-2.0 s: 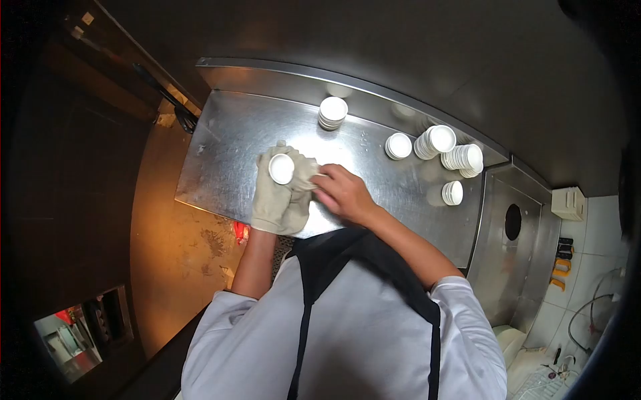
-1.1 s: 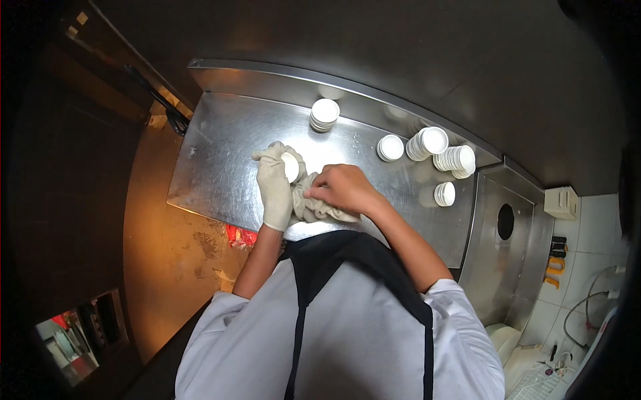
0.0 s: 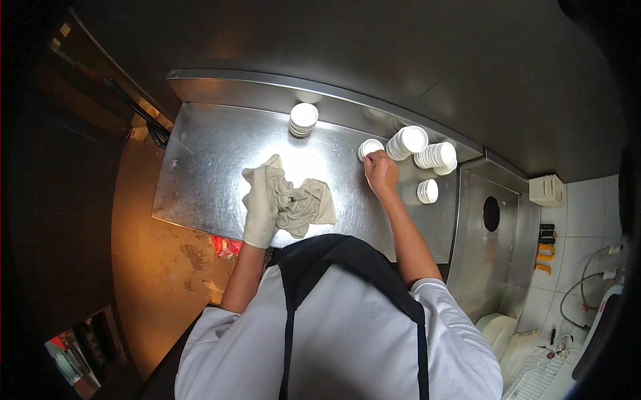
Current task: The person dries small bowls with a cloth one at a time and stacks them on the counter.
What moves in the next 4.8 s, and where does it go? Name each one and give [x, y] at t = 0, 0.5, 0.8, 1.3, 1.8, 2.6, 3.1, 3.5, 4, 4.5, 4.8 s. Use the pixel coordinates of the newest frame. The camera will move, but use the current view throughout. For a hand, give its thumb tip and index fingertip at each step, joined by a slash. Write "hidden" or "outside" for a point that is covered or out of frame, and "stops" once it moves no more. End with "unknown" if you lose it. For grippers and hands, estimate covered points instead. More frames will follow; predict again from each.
beige drying cloth: [282, 202] [285, 199] [272, 205] [269, 198] [277, 199] [283, 189] [285, 192] [290, 191] [260, 201] [275, 194] [277, 194]
small white bowl: [372, 150] [363, 148] [257, 183] hidden hidden [303, 115] stops
small white bowl: hidden hidden [371, 153] [371, 153] [371, 153] [371, 153] [372, 154] [352, 149] [240, 184] hidden hidden
left hand: [268, 169]/[281, 169] [287, 170]/[288, 171] [285, 178]/[264, 166] [264, 161]/[281, 157] [287, 167]/[294, 156] [271, 161]/[280, 169] [279, 174]/[285, 174] [277, 168]/[294, 165] [243, 174]/[235, 165] [285, 167]/[289, 160] [288, 168]/[287, 162]
right hand: [366, 158]/[368, 156] [367, 150]/[362, 150] [306, 196]/[302, 176] [286, 200]/[277, 181] [287, 181]/[294, 172] [312, 121]/[314, 117] [370, 162]/[371, 159] [352, 158]/[348, 155] [303, 202]/[301, 185] [287, 197]/[286, 184] [289, 179]/[291, 165]

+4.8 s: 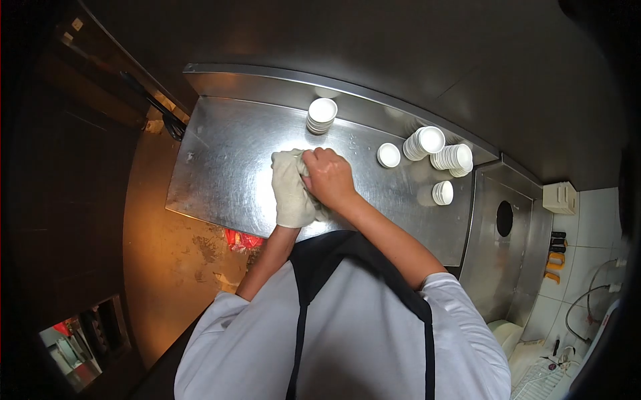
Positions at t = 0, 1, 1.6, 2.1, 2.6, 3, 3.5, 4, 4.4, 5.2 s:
beige drying cloth: [293, 190] [301, 181] [309, 182] [278, 189] [290, 193] [282, 188] [295, 187] [305, 182] [296, 177] [304, 184]
small white bowl: [390, 155] hidden [358, 153] [258, 177] [275, 172] [291, 168] [308, 157] [323, 107] stops
left hand: [305, 165]/[304, 158] [293, 166]/[292, 170] [304, 161]/[306, 162] [270, 171]/[262, 159] [298, 156]/[310, 147] [291, 156]/[292, 159] [293, 149]/[299, 159] [284, 161]/[297, 159] [312, 176]/[306, 168] [307, 183]/[314, 176]
right hand: [306, 175]/[308, 161] [369, 137]/[376, 128] [362, 154]/[357, 155] [319, 190]/[318, 173] [301, 186]/[306, 175] [320, 168]/[324, 151] [317, 149]/[318, 145] [363, 132]/[371, 126] [386, 168]/[389, 167] [404, 158]/[398, 156]

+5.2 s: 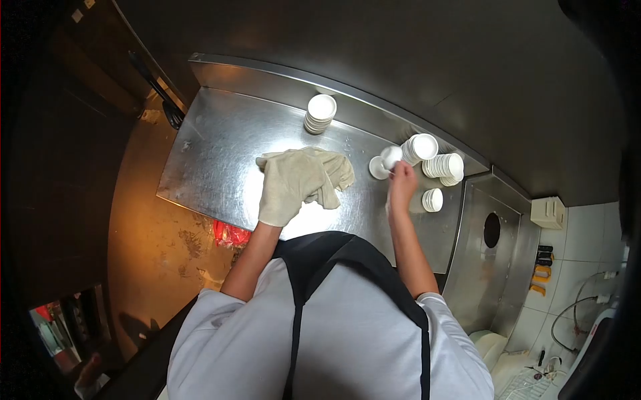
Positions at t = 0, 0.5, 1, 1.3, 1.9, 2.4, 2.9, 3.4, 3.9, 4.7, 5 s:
beige drying cloth: [298, 180] [276, 184] [284, 188] [289, 187] [297, 178] [280, 179] [305, 176] [257, 208] [325, 239] [312, 195] [313, 202]
small white bowl: [392, 157] [256, 172] [280, 153] [293, 142] [319, 123] [323, 106] stops
small white bowl: [379, 168] [379, 168] [379, 168] [379, 168] [379, 168] [358, 167] [333, 166] [242, 197] [276, 185] [320, 170] [317, 178]
left hand: [302, 179]/[309, 173] [272, 173]/[259, 160] [281, 157]/[297, 153] [290, 155]/[298, 154] [284, 147]/[291, 157] [284, 178]/[279, 154] [333, 169]/[327, 155] [265, 188]/[238, 179] [321, 201]/[342, 190] [322, 170]/[320, 165] [311, 182]/[309, 166]
right hand: [397, 162]/[392, 160] [312, 197]/[313, 178] [295, 181]/[299, 171] [296, 173]/[300, 160] [329, 118]/[332, 119] [373, 152]/[381, 149] [340, 173]/[341, 168] [312, 209]/[313, 198] [335, 222]/[332, 210] [349, 192]/[353, 174] [334, 176]/[334, 172]

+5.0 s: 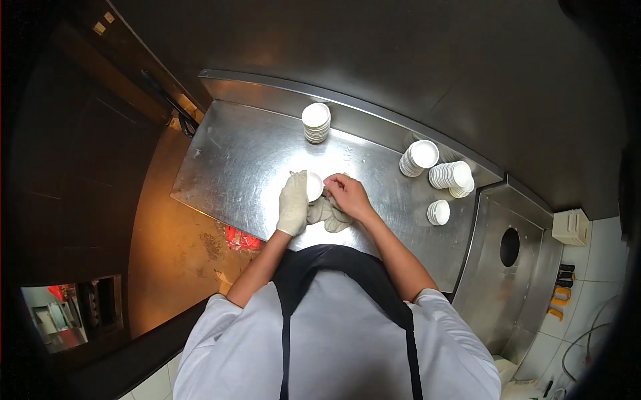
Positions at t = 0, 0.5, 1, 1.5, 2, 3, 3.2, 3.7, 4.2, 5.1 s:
beige drying cloth: [306, 209] [299, 204] [319, 185] [323, 190] [296, 202] [278, 196] [275, 200] [298, 203] [292, 201] [291, 205]
small white bowl: [317, 115] [309, 113] [296, 110] stops
small white bowl: [311, 186] [289, 184] [323, 152] [334, 137] [334, 137] [334, 137] [334, 137] hidden hidden hidden
tall stack of white bowls: [317, 123] [310, 121] [298, 118] stops
short stack of white bowls: [438, 212] [438, 212] [438, 212] [438, 211] [390, 183] stops
small white bowl: hidden hidden [438, 206] [445, 209] [400, 184] [301, 183] [281, 183] [333, 144] [331, 136] [331, 136]
left hand: [304, 190]/[303, 174] [298, 209]/[282, 173] [318, 140]/[320, 148] [322, 168]/[328, 162] [315, 202]/[302, 177] [279, 166]/[296, 165] [282, 171]/[289, 172] [279, 167]/[295, 176] [278, 163]/[290, 172] [278, 175]/[283, 165]
right hand: [325, 184]/[328, 181] [307, 138]/[312, 131] [345, 162]/[349, 152] [433, 220]/[440, 214] [391, 190]/[393, 186] [287, 198]/[290, 185] [289, 200]/[300, 198] [340, 147]/[341, 145] [319, 222]/[317, 203] [329, 218]/[328, 208]

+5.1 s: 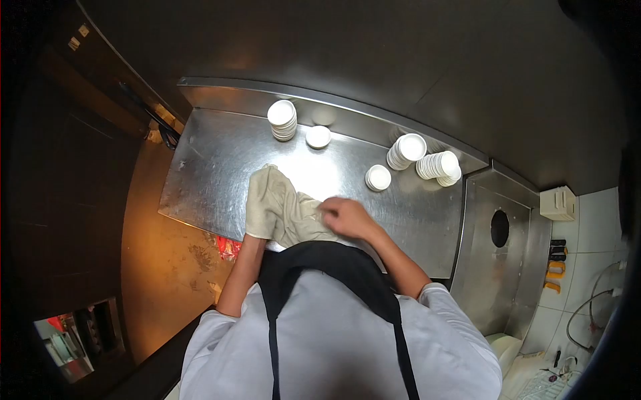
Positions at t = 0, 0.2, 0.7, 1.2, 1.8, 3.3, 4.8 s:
beige drying cloth: [285, 210] [284, 208] [298, 205] [269, 213] [278, 210] [274, 212] [270, 202]
small white bowl: [379, 177] [378, 176] [329, 187] [252, 199] hidden [315, 137] [315, 137]
left hand: [269, 180]/[274, 170] [288, 185]/[290, 174] [286, 180]/[303, 173] [250, 186]/[250, 180] [280, 173]/[295, 179] [285, 199]/[287, 194] [270, 170]/[289, 172]
right hand: [324, 219]/[322, 209] [373, 186]/[377, 180] [335, 193]/[336, 188] [306, 218]/[300, 207] [286, 207]/[290, 200] [373, 188]/[376, 186] [282, 205]/[282, 195]

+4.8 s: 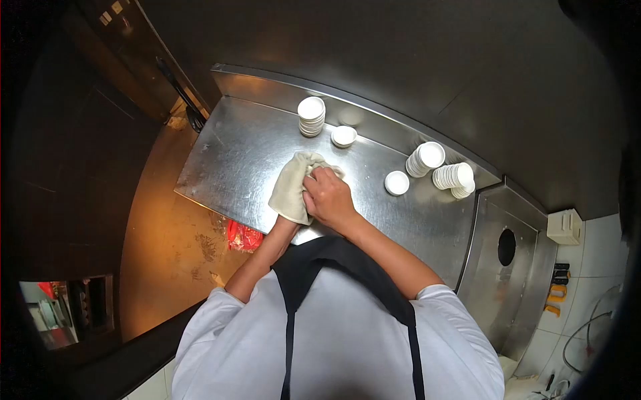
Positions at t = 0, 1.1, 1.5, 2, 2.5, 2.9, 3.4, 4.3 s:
beige drying cloth: [294, 187] [311, 200] [282, 194] [309, 201] [305, 205] [309, 204] [291, 205] [303, 197]
small white bowl: [398, 182] [398, 182] [398, 182] [398, 182] [397, 183] [403, 181] [269, 186] hidden
left hand: [299, 156]/[317, 161] [294, 170]/[303, 167] [297, 183]/[301, 169] [331, 192]/[333, 182] [324, 206]/[329, 183] [326, 199]/[328, 182] [286, 180]/[279, 171] [308, 168]/[315, 169]
right hand: [306, 192]/[307, 183] [352, 142]/[355, 137] [365, 156]/[372, 150] [392, 192]/[395, 191] [394, 189]/[396, 189] [411, 181]/[404, 180] [338, 219]/[334, 200] [322, 186]/[330, 174]

